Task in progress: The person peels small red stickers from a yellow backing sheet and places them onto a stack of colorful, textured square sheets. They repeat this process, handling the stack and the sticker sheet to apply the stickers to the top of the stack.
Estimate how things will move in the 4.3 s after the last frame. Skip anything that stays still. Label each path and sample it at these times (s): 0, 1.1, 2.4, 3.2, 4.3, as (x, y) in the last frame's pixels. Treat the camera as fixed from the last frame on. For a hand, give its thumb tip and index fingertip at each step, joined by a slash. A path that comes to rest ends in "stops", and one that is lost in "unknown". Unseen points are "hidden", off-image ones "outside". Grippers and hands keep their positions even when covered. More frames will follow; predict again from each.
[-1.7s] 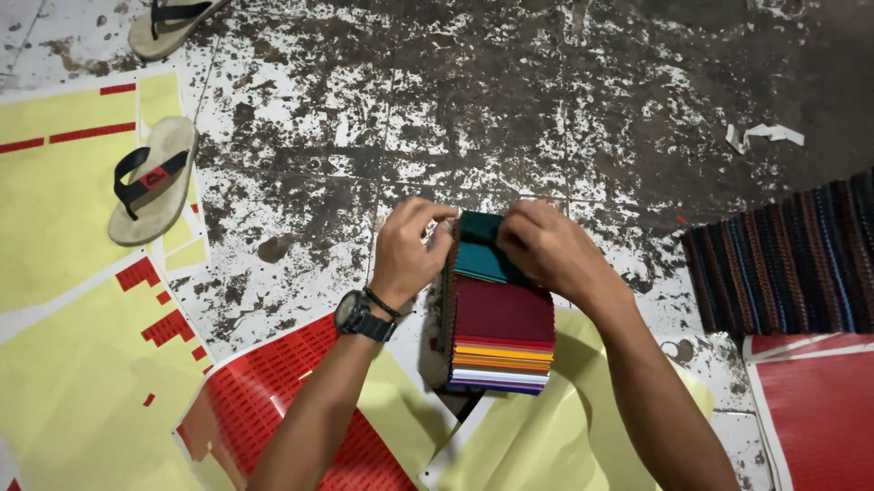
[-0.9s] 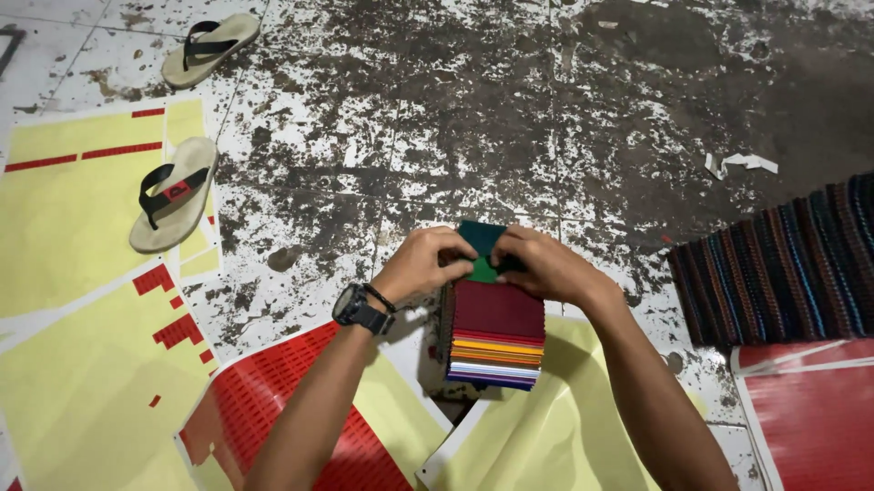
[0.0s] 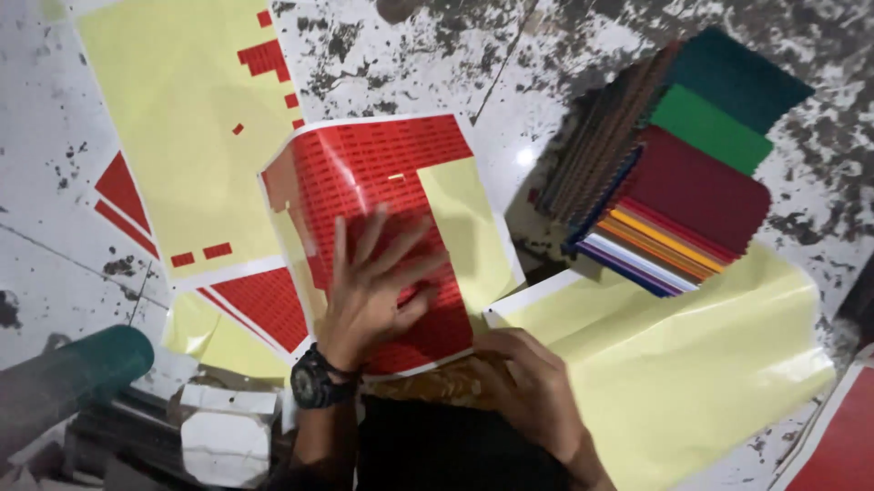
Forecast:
yellow backing sheet mostly covered in red stickers: (389, 245) (382, 190) (358, 214) stops
left hand: (434, 285)/(447, 254) (460, 296)/(460, 275) (445, 296)/(448, 290) (465, 310)/(457, 286) (456, 310)/(449, 295)
right hand: (471, 363)/(474, 348) (459, 293)/(476, 271) (471, 295)/(483, 273) (472, 323)/(474, 303) (488, 306)/(478, 313)

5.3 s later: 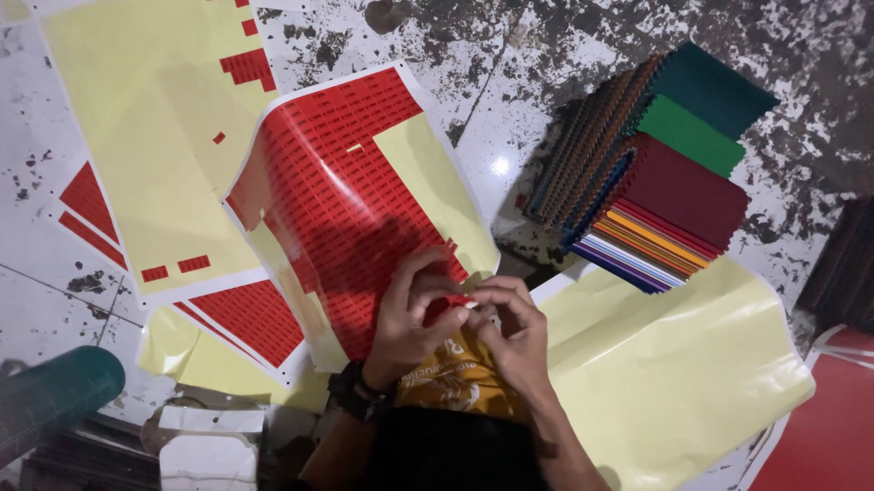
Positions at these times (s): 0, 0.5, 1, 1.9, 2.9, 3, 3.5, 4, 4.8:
small red sticker: hidden hidden hidden hidden hidden hidden hidden (723, 301) (695, 65)
small red sticker: hidden hidden hidden (368, 229) (386, 236) (384, 236) (532, 210) (760, 213) hidden
left hand: (472, 312)/(444, 250) (447, 296)/(424, 251) (452, 292)/(435, 263) (371, 293)/(357, 242) (376, 295)/(372, 250) (371, 285)/(371, 246) (482, 261)/(522, 249) (728, 285)/(700, 299) (638, 72)/(671, 64)
right hand: (468, 312)/(471, 295) (457, 284)/(462, 282) (456, 286)/(465, 267) (455, 294)/(463, 292) (444, 276)/(456, 271) (449, 276)/(461, 274) (561, 323)/(566, 317) (725, 320)/(709, 307) (703, 83)/(693, 80)

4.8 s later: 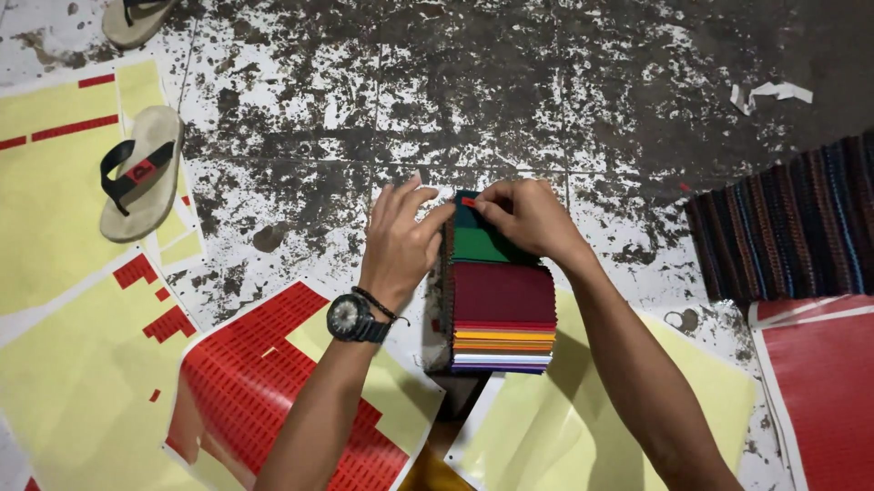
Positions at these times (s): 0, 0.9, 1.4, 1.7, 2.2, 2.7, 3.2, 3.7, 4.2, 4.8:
small red sticker: hidden hidden (435, 202) (455, 212) (463, 201) (469, 202) hidden hidden hidden hidden
small red sticker: hidden hidden hidden hidden hidden hidden hidden (465, 221) (469, 200) (469, 202)
left hand: (432, 223)/(451, 210) (432, 214)/(456, 196) (422, 221)/(435, 189) (436, 226)/(455, 193) (440, 222)/(450, 177) (443, 208)/(459, 205) (418, 210)/(433, 195) (445, 218)/(455, 194) (429, 213)/(448, 208) (442, 217)/(457, 207)
right hand: (479, 211)/(475, 210) (498, 202)/(503, 203) (497, 238)/(500, 232) (486, 233)/(480, 221) (473, 213)/(472, 212) (477, 216)/(480, 211) (488, 206)/(500, 211) (480, 228)/(475, 226) (477, 210)/(474, 208) (492, 208)/(492, 201)

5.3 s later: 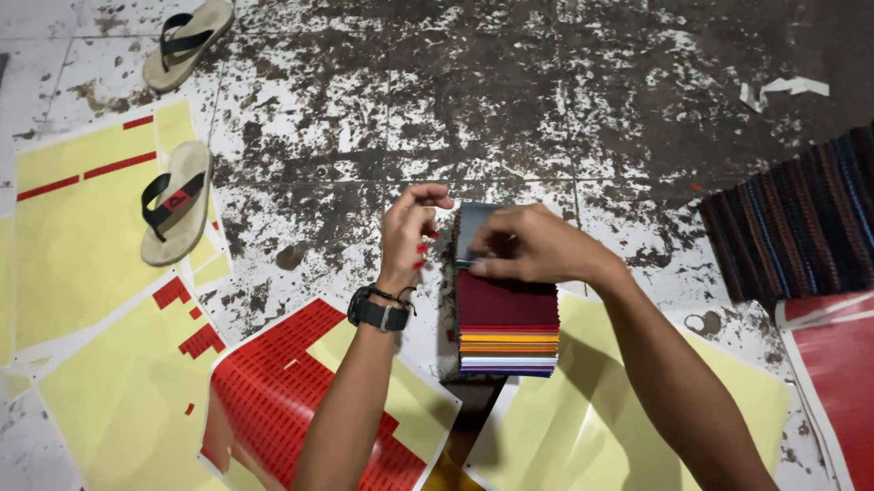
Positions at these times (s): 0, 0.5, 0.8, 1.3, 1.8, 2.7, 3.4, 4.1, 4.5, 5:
small red sticker: (432, 233) (458, 227) (460, 231) (473, 215) (471, 214) hidden hidden hidden hidden hidden
small red sticker: (422, 248) (437, 251) (438, 256) hidden hidden (462, 231) (473, 214) hidden hidden hidden
small red sticker: (418, 265) (432, 267) hidden hidden hidden hidden hidden hidden (466, 243) (472, 215)
left hand: (429, 210)/(444, 191) (446, 197)/(462, 183) (448, 201)/(464, 188) (446, 228)/(459, 219) (447, 227)/(461, 218) (433, 178)/(440, 171) (448, 214)/(465, 217) (440, 194)/(453, 183) (454, 175)/(473, 172) (455, 225)/(465, 202)
right hand: (478, 270)/(479, 257) (473, 238)/(470, 236) (475, 242)/(473, 240) (481, 221)/(483, 221) (496, 217)/(499, 212) (472, 239)/(469, 235) (481, 228)/(480, 225) (483, 256)/(488, 245) (475, 249)/(467, 246) (485, 224)/(485, 221)

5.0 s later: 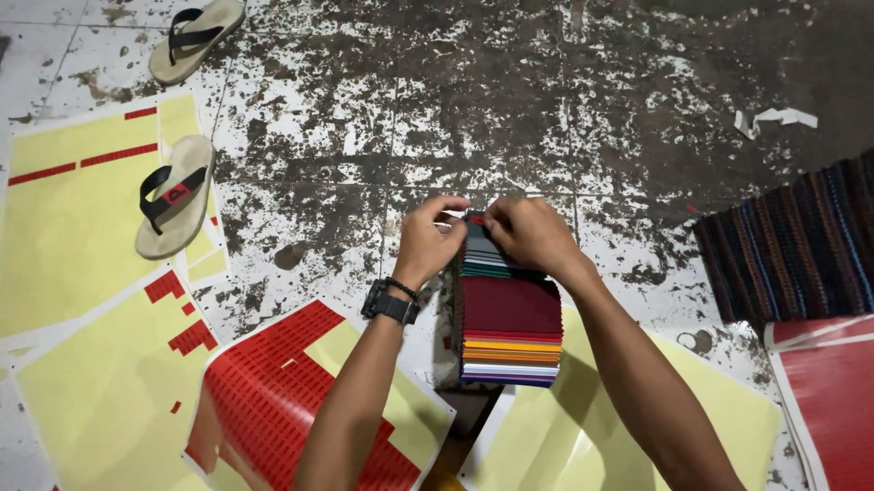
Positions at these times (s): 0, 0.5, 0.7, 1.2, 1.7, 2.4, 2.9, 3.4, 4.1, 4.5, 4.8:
yellow backing sheet mostly covered in red stickers: (315, 412) (315, 412) (315, 412) (315, 412) (315, 412) (315, 412) (308, 434) (305, 432) (280, 441) stops
left hand: (460, 229)/(471, 207) (477, 222)/(475, 208) (472, 218)/(464, 201) (457, 217)/(455, 206) (466, 223)/(471, 216) (478, 254)/(482, 233) (357, 450)/(361, 425) (370, 467)/(374, 457) (385, 469)/(377, 454) (370, 465)/(370, 453) (386, 464)/(363, 435)
right hand: (489, 229)/(489, 227) (499, 233)/(500, 208) (502, 225)/(504, 221) (503, 226)/(506, 227) (510, 265)/(508, 260) (498, 280)/(491, 273) (399, 431)/(390, 423) (388, 445)/(394, 435) (405, 473)/(397, 457) (386, 443)/(390, 432) (385, 466)/(385, 446)

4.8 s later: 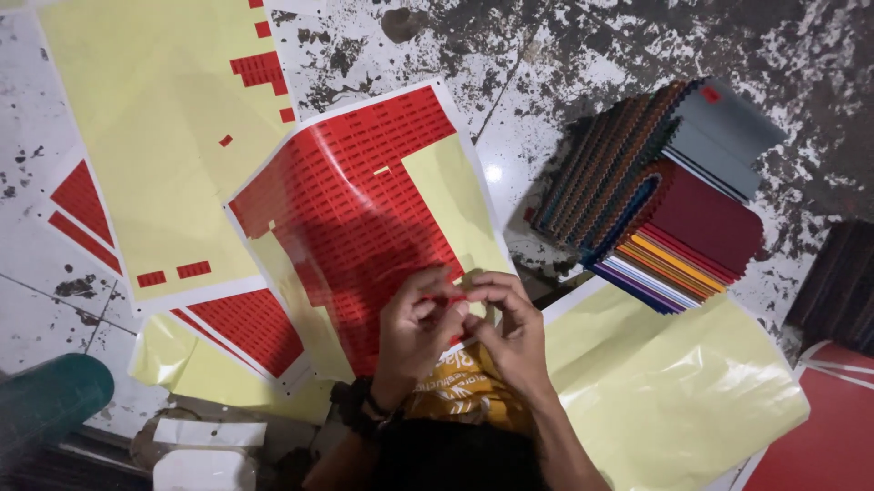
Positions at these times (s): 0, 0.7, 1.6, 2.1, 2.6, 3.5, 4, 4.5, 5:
left hand: (465, 306)/(447, 268) (444, 290)/(431, 254) (447, 285)/(420, 246) (436, 269)/(415, 239) (390, 262)/(372, 217) (355, 263)/(351, 218) (344, 271)/(345, 229) (346, 272)/(350, 231) (359, 243)/(368, 214)
right hand: (463, 307)/(471, 289) (447, 283)/(454, 280) (447, 289)/(459, 275) (446, 268)/(456, 259) (458, 281)/(463, 283) (438, 295)/(440, 294) (439, 259)/(454, 249) (440, 261)/(450, 254) (421, 352)/(428, 345)

